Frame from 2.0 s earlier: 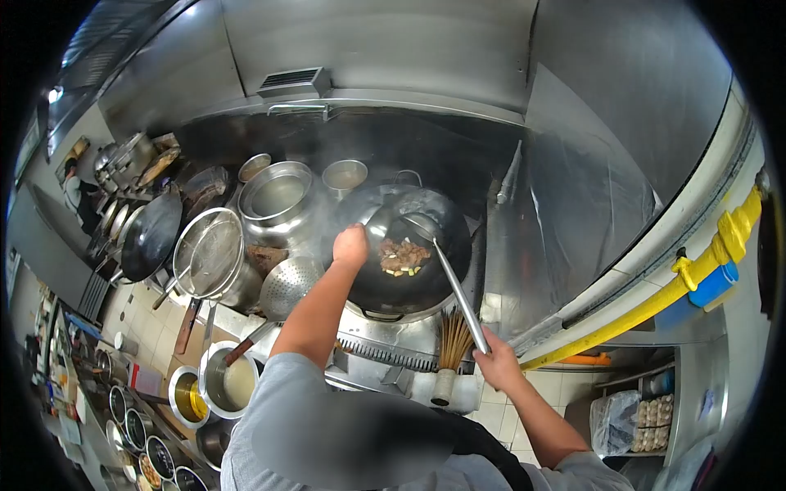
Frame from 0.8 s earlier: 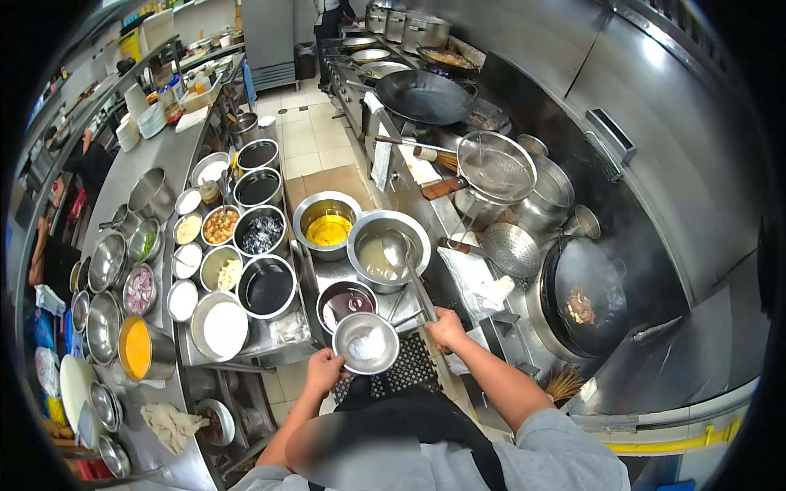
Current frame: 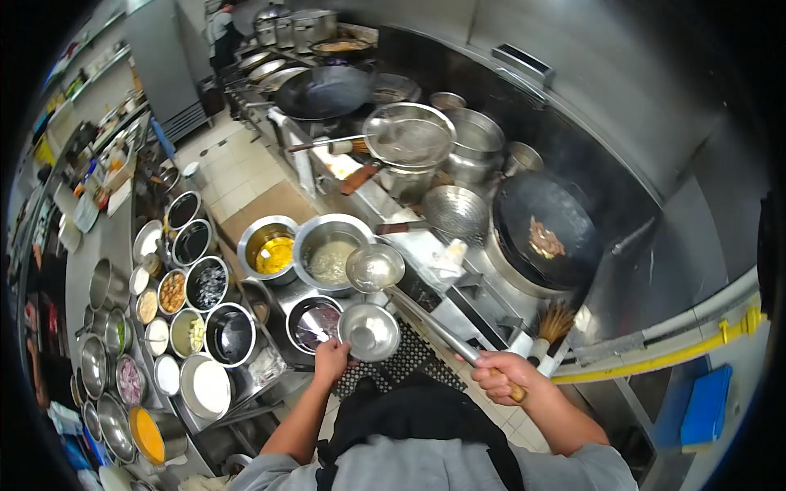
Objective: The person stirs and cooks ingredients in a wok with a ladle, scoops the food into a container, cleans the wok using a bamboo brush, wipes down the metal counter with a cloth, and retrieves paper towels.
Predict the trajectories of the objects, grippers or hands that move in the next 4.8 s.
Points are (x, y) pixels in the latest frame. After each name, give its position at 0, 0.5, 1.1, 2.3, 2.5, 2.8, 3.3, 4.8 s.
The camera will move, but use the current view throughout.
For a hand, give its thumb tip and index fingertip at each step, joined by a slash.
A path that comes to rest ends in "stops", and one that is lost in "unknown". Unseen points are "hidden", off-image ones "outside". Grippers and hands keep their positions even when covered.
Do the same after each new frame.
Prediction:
long-handled steel ladle: (411, 307) (586, 260) (615, 249) (352, 288) (346, 276) (355, 280) (420, 314) (582, 247)
small steel bowl: (368, 331) (523, 235) (535, 160) outside outside outside hidden hidden
left hand: (348, 343)/(348, 353) (510, 237)/(509, 242) (549, 174)/(543, 180) outside outside outside (265, 410)/(274, 412) (550, 282)/(551, 273)
right hand: (481, 359)/(461, 358) (588, 371)/(601, 341) (613, 324)/(605, 306) (384, 319)/(384, 312) (389, 305)/(394, 304) (401, 312)/(408, 314) (494, 369)/(473, 366) (586, 314)/(588, 300)

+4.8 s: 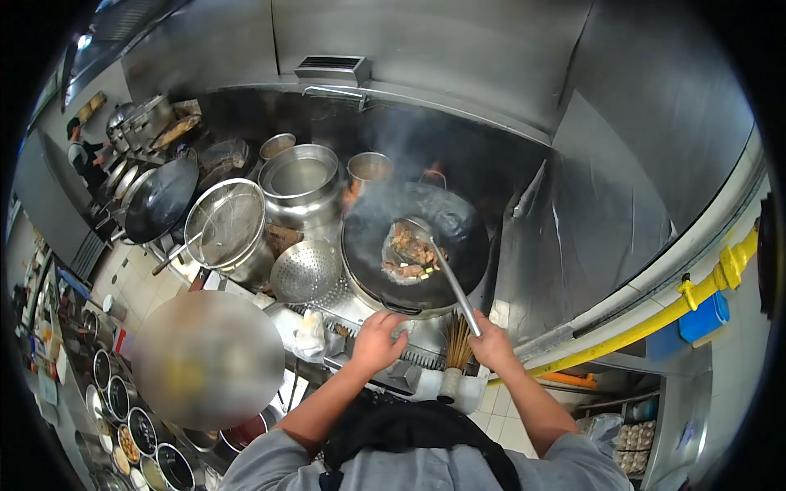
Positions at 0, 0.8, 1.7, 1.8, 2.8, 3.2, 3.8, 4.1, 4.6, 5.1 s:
long-handled steel ladle: (442, 263) (431, 260) (438, 274) (396, 280) (89, 404) (85, 400) (209, 320) (392, 259) (124, 397) (112, 427)
left hand: (406, 333)/(403, 322) (419, 311)/(405, 314) (376, 409)/(361, 389) (341, 446)/(331, 434) outside outside/(189, 488) (244, 489)/(242, 474) (278, 490)/(277, 477) outside/(240, 481) outside/(203, 487)
right hand: (475, 341)/(477, 319) (462, 326)/(463, 299) (473, 348)/(475, 320) (451, 374)/(445, 342) (116, 420)/(115, 416) (101, 404)/(103, 405) (278, 399)/(267, 380) (410, 337)/(413, 308) (181, 434)/(173, 422) (152, 454)/(144, 436)

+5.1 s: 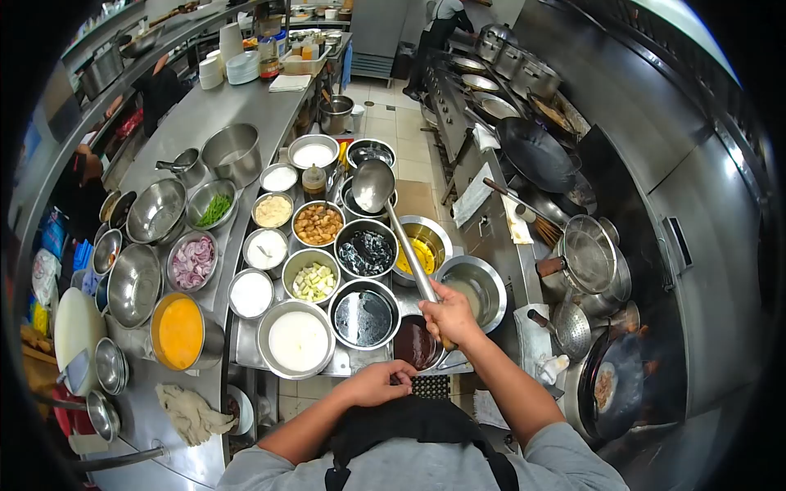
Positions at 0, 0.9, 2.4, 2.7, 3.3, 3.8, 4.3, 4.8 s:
long-handled steel ladle: (395, 225) (540, 240) (420, 305) (405, 306) (426, 303) (596, 348) (627, 413) (509, 352)
left hand: (408, 392)/(415, 376) (440, 404)/(444, 392) (430, 437)/(431, 426) (409, 425)/(410, 414) (419, 427)/(421, 417) (449, 438)/(453, 429) (486, 452)/(492, 443) (410, 433)/(407, 430)
right hand: (422, 306)/(423, 279) (577, 338)/(556, 321) (450, 388)/(445, 355) (438, 391)/(433, 361) (467, 383)/(456, 366) (596, 446)/(591, 424) (599, 446)/(614, 437) (521, 448)/(524, 417)

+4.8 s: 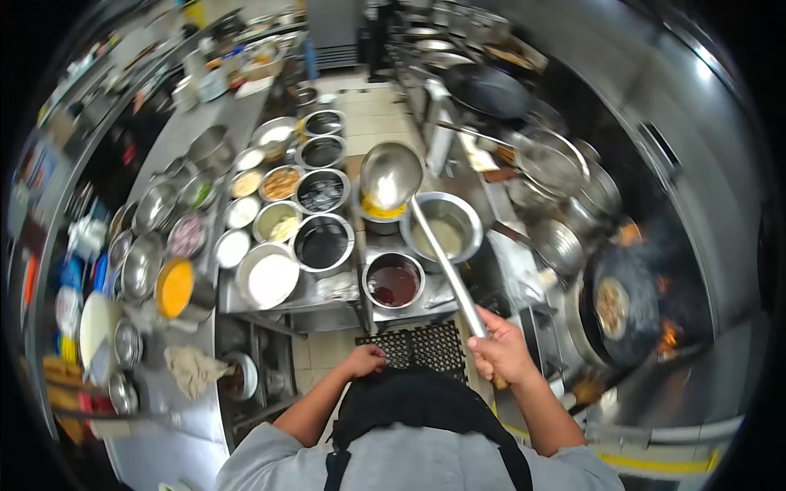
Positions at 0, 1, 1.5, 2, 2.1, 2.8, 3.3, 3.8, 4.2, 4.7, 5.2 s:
long-handled steel ladle: (426, 230) (351, 255) (377, 261) (640, 299) (645, 318) (638, 323) (633, 329) (615, 303) (640, 327) (640, 320) (637, 328)
squeeze bottle of dark sauce: (274, 152) (274, 152) (274, 152) hidden hidden hidden hidden (270, 154) (242, 133) (366, 155) (576, 259)
left hand: (385, 361)/(384, 359) (357, 361)/(356, 362) (379, 361)/(378, 362) (458, 367)/(458, 366) (479, 363)/(479, 359) (538, 288)/(537, 271) (393, 236)/(391, 234) (287, 152)/(271, 150) (258, 133)/(240, 128) (378, 152)/(367, 142) (596, 270)/(587, 248)
right hand: (471, 342)/(471, 307) (420, 351)/(411, 316) (452, 344)/(433, 322) (634, 385)/(629, 366) (627, 378)/(628, 363) (621, 377)/(633, 363) (625, 372)/(634, 356) (603, 355)/(615, 345) (620, 347)/(628, 343) (622, 339)/(628, 337) (627, 356)/(632, 348)

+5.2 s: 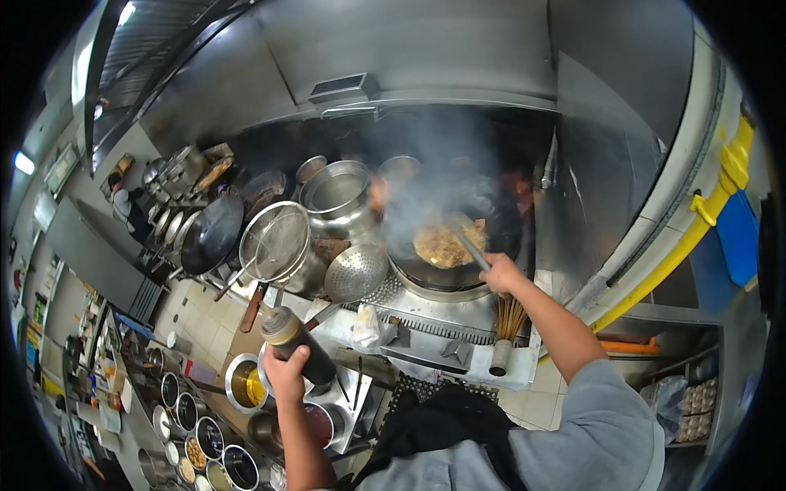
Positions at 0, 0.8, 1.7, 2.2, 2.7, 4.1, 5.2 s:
long-handled steel ladle: (467, 243) (468, 246) (467, 258) (459, 239) (435, 259) (487, 256) (476, 275)
squeeze bottle of dark sauce: (298, 347) (392, 252) (334, 295) (278, 415) (151, 450) hidden hidden
left hand: (304, 348)/(293, 332) (407, 270)/(389, 257) (350, 302)/(342, 289) (285, 418)/(273, 403) (148, 441)/(141, 445) (412, 322)/(406, 299) (463, 303)/(452, 308)
right hand: (487, 273)/(486, 257) (509, 327)/(505, 301) (494, 315)/(496, 300) (494, 293)/(492, 271) (471, 304)/(469, 281) (542, 302)/(532, 275) (547, 328)/(539, 299)

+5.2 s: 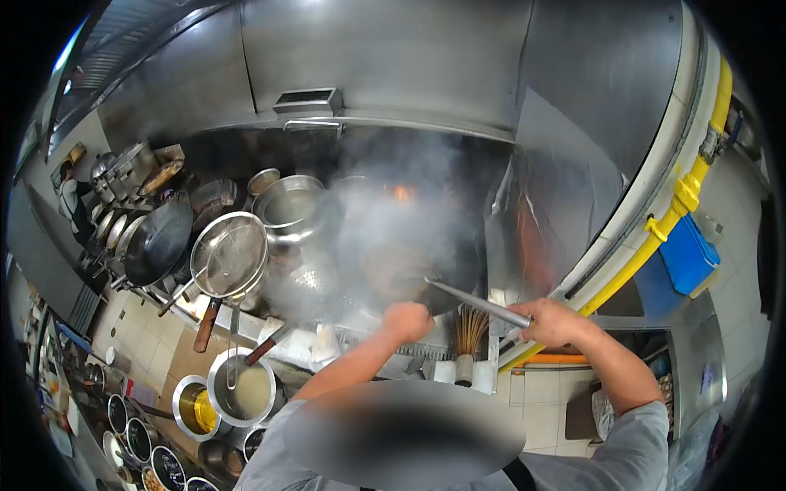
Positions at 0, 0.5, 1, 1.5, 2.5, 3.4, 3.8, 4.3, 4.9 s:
long-handled steel ladle: (452, 291) (455, 260) (458, 252) (423, 262) (404, 268) outside outside outside outside
black wok: (405, 252) (411, 270) (407, 244) (408, 249) (404, 257) stops
left hand: (432, 319)/(420, 325) (435, 347)/(423, 352) (427, 308)/(416, 308) (424, 303)/(413, 312) (386, 447)/(381, 441) outside outside outside outside
right hand: (523, 335)/(511, 311) (529, 314)/(516, 287) (478, 302)/(482, 282) (457, 318)/(458, 297) (451, 367)/(447, 346) outside outside outside outside

